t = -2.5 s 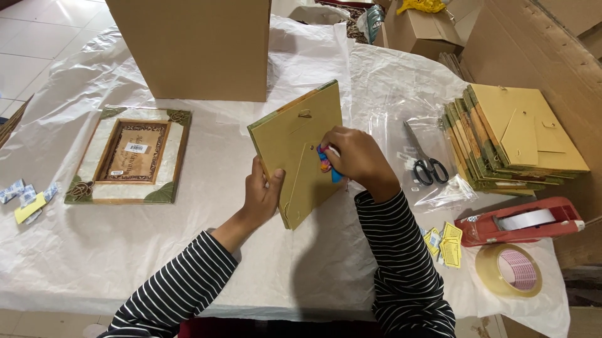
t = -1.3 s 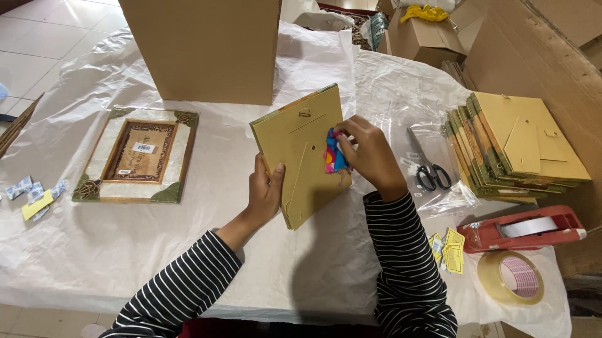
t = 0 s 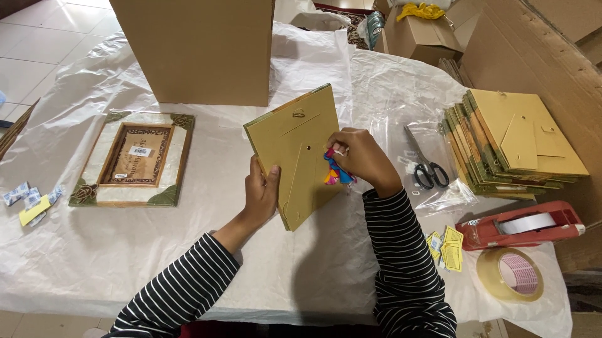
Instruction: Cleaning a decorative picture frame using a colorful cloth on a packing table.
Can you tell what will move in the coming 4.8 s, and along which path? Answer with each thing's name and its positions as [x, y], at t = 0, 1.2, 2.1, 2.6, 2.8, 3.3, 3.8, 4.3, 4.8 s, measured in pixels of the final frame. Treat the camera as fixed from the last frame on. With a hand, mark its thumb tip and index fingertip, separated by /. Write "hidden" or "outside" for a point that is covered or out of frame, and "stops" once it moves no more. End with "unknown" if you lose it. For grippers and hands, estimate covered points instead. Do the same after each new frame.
decorative picture frame with green corners: [298, 157] [301, 156] [301, 157] [302, 158] [306, 159] [313, 163] stops
colorful cloth: [337, 168] [337, 169] [330, 171] [330, 160] [331, 144] [327, 143] [329, 145] [326, 148] [333, 164]
left hand: [274, 165]/[275, 156] [277, 169]/[279, 159] [278, 172]/[281, 162] [280, 174]/[281, 163] [286, 178]/[284, 165] [291, 188]/[289, 172] stops
right hand: [335, 156]/[328, 147] [335, 155]/[327, 144] [326, 149]/[331, 144] [334, 139]/[337, 136] [342, 123]/[341, 119] [321, 136]/[324, 130] [321, 138]/[327, 135] [321, 141]/[320, 135] [328, 156]/[332, 145]

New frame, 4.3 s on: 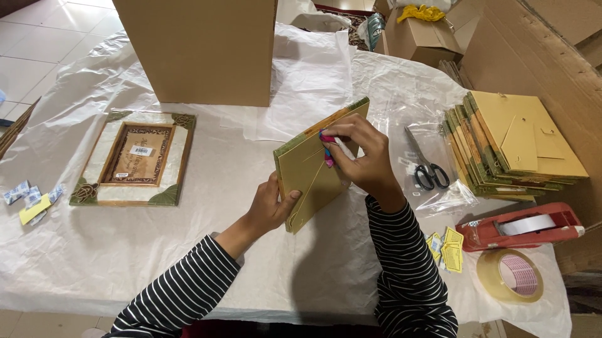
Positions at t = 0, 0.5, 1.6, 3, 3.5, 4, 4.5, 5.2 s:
decorative picture frame with green corners: [317, 164] [317, 164] [334, 172] [322, 175] [313, 159] [325, 155] [312, 149] [302, 150]
colorful cloth: [328, 148] [335, 164] [374, 160] [385, 120] [338, 104] [303, 118] [275, 156] [283, 195]
left hand: [295, 191]/[292, 173] [296, 192]/[292, 171] [308, 210]/[307, 186] [282, 158]/[279, 167] [268, 156]/[272, 168] [268, 162]/[280, 169] [251, 164]/[273, 167] [263, 156]/[265, 165]
right hand: [323, 142]/[322, 136] [330, 156]/[334, 146] [382, 129]/[369, 132] [401, 114]/[413, 109] [334, 129]/[354, 99] [285, 156]/[296, 134] [263, 177]/[257, 171] [292, 201]/[280, 177]

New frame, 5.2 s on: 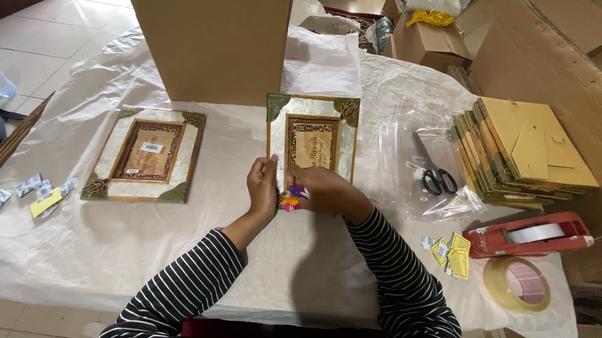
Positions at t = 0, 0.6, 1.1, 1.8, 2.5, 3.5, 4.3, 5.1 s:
decorative picture frame with green corners: [311, 152] [311, 151] [317, 152] [327, 159] [330, 160] [318, 160] [312, 157] [317, 159]
colorful cloth: [293, 196] [317, 205] [350, 151] [359, 130] [381, 120] [375, 146] [356, 206] [343, 129]
left hand: [273, 157]/[274, 166] [271, 155]/[275, 167] [275, 155]/[278, 168] [287, 162]/[289, 171] [287, 163]/[289, 172] [277, 160]/[278, 174] [273, 154]/[275, 171] [280, 156]/[281, 174]
right hand: [300, 203]/[289, 179] [325, 196]/[322, 189] [357, 154]/[357, 149] [364, 133]/[370, 127] [378, 124]/[385, 114] [371, 125]/[383, 110] [358, 203]/[356, 191] [354, 127]/[351, 129]

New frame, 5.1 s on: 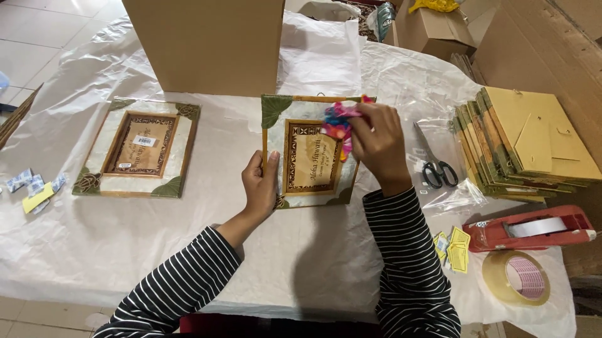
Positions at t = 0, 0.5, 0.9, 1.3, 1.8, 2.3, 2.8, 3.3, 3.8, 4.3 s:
colorful cloth: [340, 122] [318, 136] [313, 137] [324, 137] [308, 140] [291, 142] [286, 177] [305, 161] [326, 143] [299, 134]
right hand: [352, 120]/[349, 122] [327, 133]/[327, 137] [318, 132]/[322, 138] [332, 135]/[337, 139] [312, 138]/[315, 141] [296, 141]/[299, 145] [291, 171]/[294, 172] [312, 192]/[318, 193] [326, 140]/[332, 139] [298, 140]/[301, 132]

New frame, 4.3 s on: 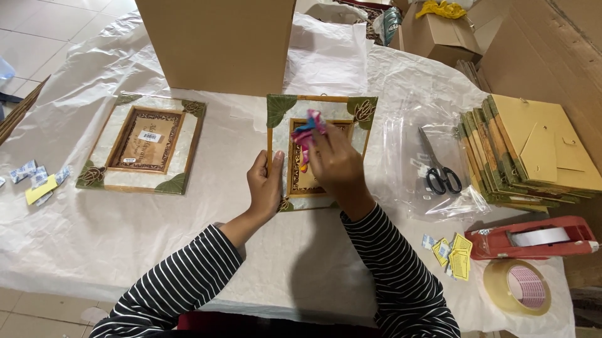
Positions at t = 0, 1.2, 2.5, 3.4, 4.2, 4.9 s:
decorative picture frame with green corners: [318, 153] [319, 155] [314, 154] [288, 150] [298, 148] [321, 151]
colorful cloth: [307, 134] [290, 193] [295, 157] [394, 149] [537, 196] [537, 196]
left hand: [279, 153]/[281, 170] [278, 153]/[281, 166] [276, 150]/[278, 168] [250, 149]/[256, 167] [262, 148]/[267, 165] [288, 145]/[288, 166]
right hand: [306, 141]/[309, 133] [296, 195]/[302, 202] [303, 159]/[303, 160] [397, 157]/[395, 159] [497, 153]/[503, 147] [421, 155]/[434, 154]

